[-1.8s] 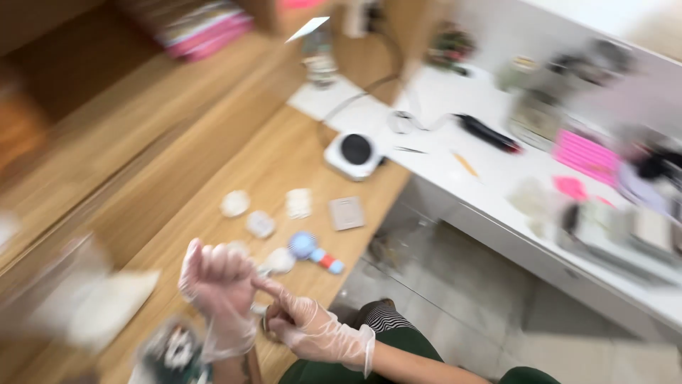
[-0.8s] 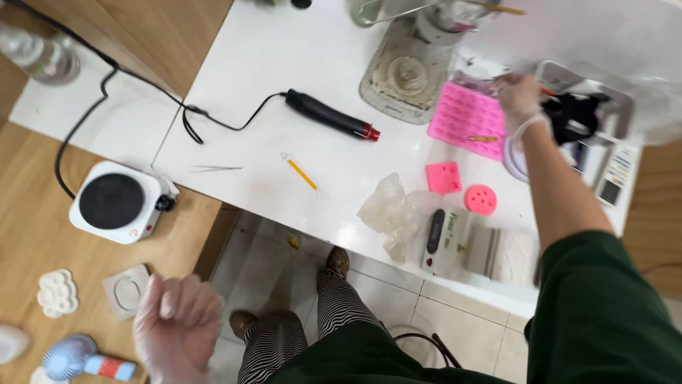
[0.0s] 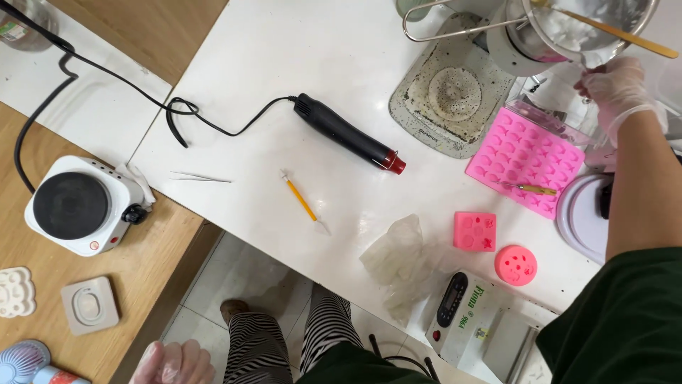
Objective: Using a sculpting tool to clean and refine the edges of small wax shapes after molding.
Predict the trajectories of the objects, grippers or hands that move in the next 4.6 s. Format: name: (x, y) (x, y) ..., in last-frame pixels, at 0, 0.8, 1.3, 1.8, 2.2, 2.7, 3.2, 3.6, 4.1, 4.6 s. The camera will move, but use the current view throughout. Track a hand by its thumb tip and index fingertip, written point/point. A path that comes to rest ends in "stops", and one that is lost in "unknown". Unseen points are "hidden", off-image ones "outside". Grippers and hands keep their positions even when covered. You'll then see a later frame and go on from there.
left hand: (155, 345)/(166, 379) (171, 316)/(182, 346) (184, 298)/(191, 334) (192, 309)/(200, 341) (340, 246)/(369, 220) (311, 253)/(348, 258) (288, 276)/(277, 320) (246, 296)/(241, 341) (242, 319)/(239, 365) outside
right hand: (573, 81)/(571, 86) (549, 117)/(554, 114) (524, 122)/(542, 118) (563, 95)/(564, 95) (394, 274)/(388, 265) (363, 324)/(333, 289) (535, 177)/(526, 168) (536, 130)/(528, 127) (535, 125)/(539, 115) (425, 320)/(416, 310)

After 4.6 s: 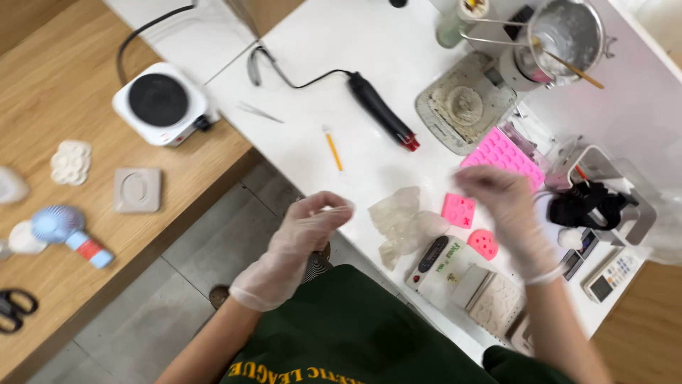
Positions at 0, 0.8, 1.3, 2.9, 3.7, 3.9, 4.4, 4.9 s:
left hand: (351, 210)/(351, 215) outside outside outside outside outside outside outside
right hand: (461, 186)/(456, 177) outside outside unknown

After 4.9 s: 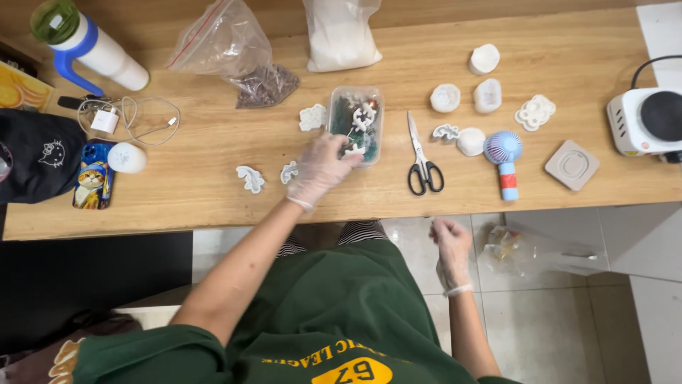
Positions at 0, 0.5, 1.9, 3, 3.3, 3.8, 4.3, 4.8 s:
white wax reindeer shape: (355, 151) hidden (341, 157) (337, 163) (334, 163) (337, 164) (340, 164) (343, 165)
left hand: (359, 151)/(346, 143) (352, 161)/(350, 152) (315, 179)/(314, 151) (289, 186)/(299, 156) (299, 183)/(303, 158) (300, 182)/(306, 159) (304, 180)/(309, 158) (308, 179)/(313, 159)
right hand: (437, 221)/(433, 224) (395, 175)/(395, 175) (329, 182)/(331, 179) (324, 184)/(329, 185) (318, 185)/(322, 184) (326, 181)/(328, 178) (329, 178)/(331, 173) (330, 175)/(334, 170)

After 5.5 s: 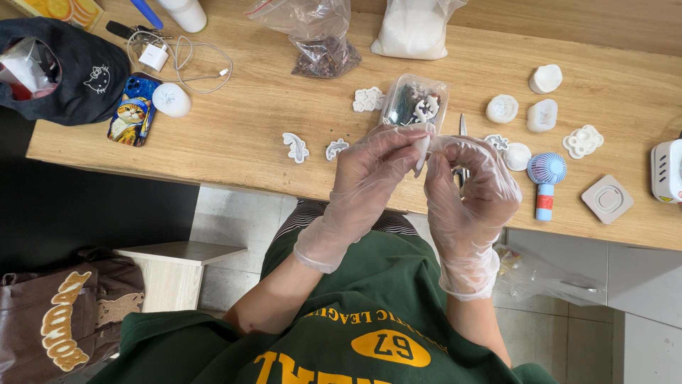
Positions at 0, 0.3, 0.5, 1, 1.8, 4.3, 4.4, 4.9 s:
white wax reindeer shape: (422, 150) (424, 151) (430, 152) (426, 151) (429, 154) (575, 203) (575, 221) (566, 226)
left hand: (414, 155)/(425, 135) (416, 157)/(429, 134) (422, 159)/(433, 138) (419, 158)/(430, 134) (420, 161)/(425, 141) (578, 194)/(578, 198) (587, 199)/(584, 202) (645, 224)/(648, 210)
right hand: (434, 155)/(442, 152) (437, 156)/(443, 155) (440, 158)/(448, 159) (436, 156)/(441, 159) (441, 161)/(446, 155) outside outside (666, 246)/outside

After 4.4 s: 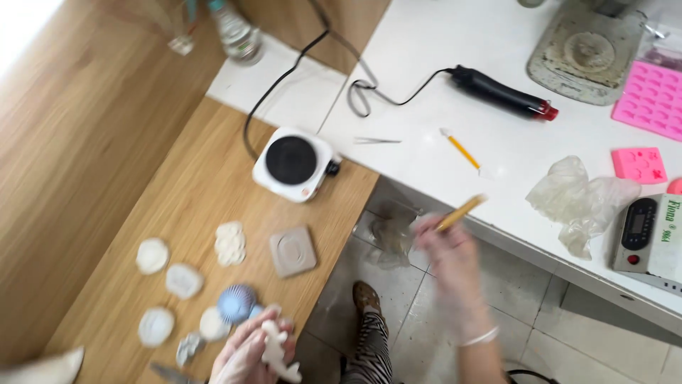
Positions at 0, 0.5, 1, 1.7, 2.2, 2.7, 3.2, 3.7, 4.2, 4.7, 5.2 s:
white wax reindeer shape: (276, 352) outside outside outside outside outside outside outside outside outside outside
wooden-handled needle tool: (454, 217) outside outside outside outside outside outside outside outside outside outside
left hand: (257, 335)/(271, 313) outside outside outside outside outside outside outside outside outside outside
right hand: (427, 230)/(422, 225) outside outside outside outside outside outside outside outside outside outside

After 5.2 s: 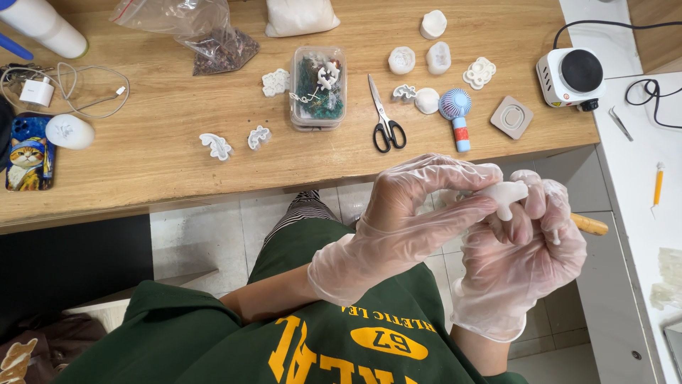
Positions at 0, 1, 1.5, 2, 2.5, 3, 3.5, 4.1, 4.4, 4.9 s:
white wax reindeer shape: (504, 195) (492, 190) (458, 165) (453, 163) (460, 162) (463, 159) (465, 166) (415, 139) (398, 147) (397, 155)
wooden-handled needle tool: (584, 223) (569, 211) (559, 249) (559, 251) (547, 242) (530, 231) (522, 237) (545, 223) (525, 222) (519, 211)
left hand: (487, 211)/(485, 189) (477, 201)/(478, 181) (431, 163)/(457, 150) (459, 184)/(461, 136) (435, 166)/(458, 153) (449, 178)/(448, 155) (455, 181)/(452, 159) (400, 129)/(436, 111) (441, 172)/(433, 139) (447, 167)/(430, 159)
right hand: (558, 213)/(546, 232) (545, 211)/(532, 223) (509, 183)/(518, 186) (519, 180)/(524, 186) (505, 172)/(507, 169) (482, 166)/(487, 160) (480, 170)/(484, 170) (494, 163)/(501, 159) (475, 167)/(480, 164) (465, 172)/(459, 169)

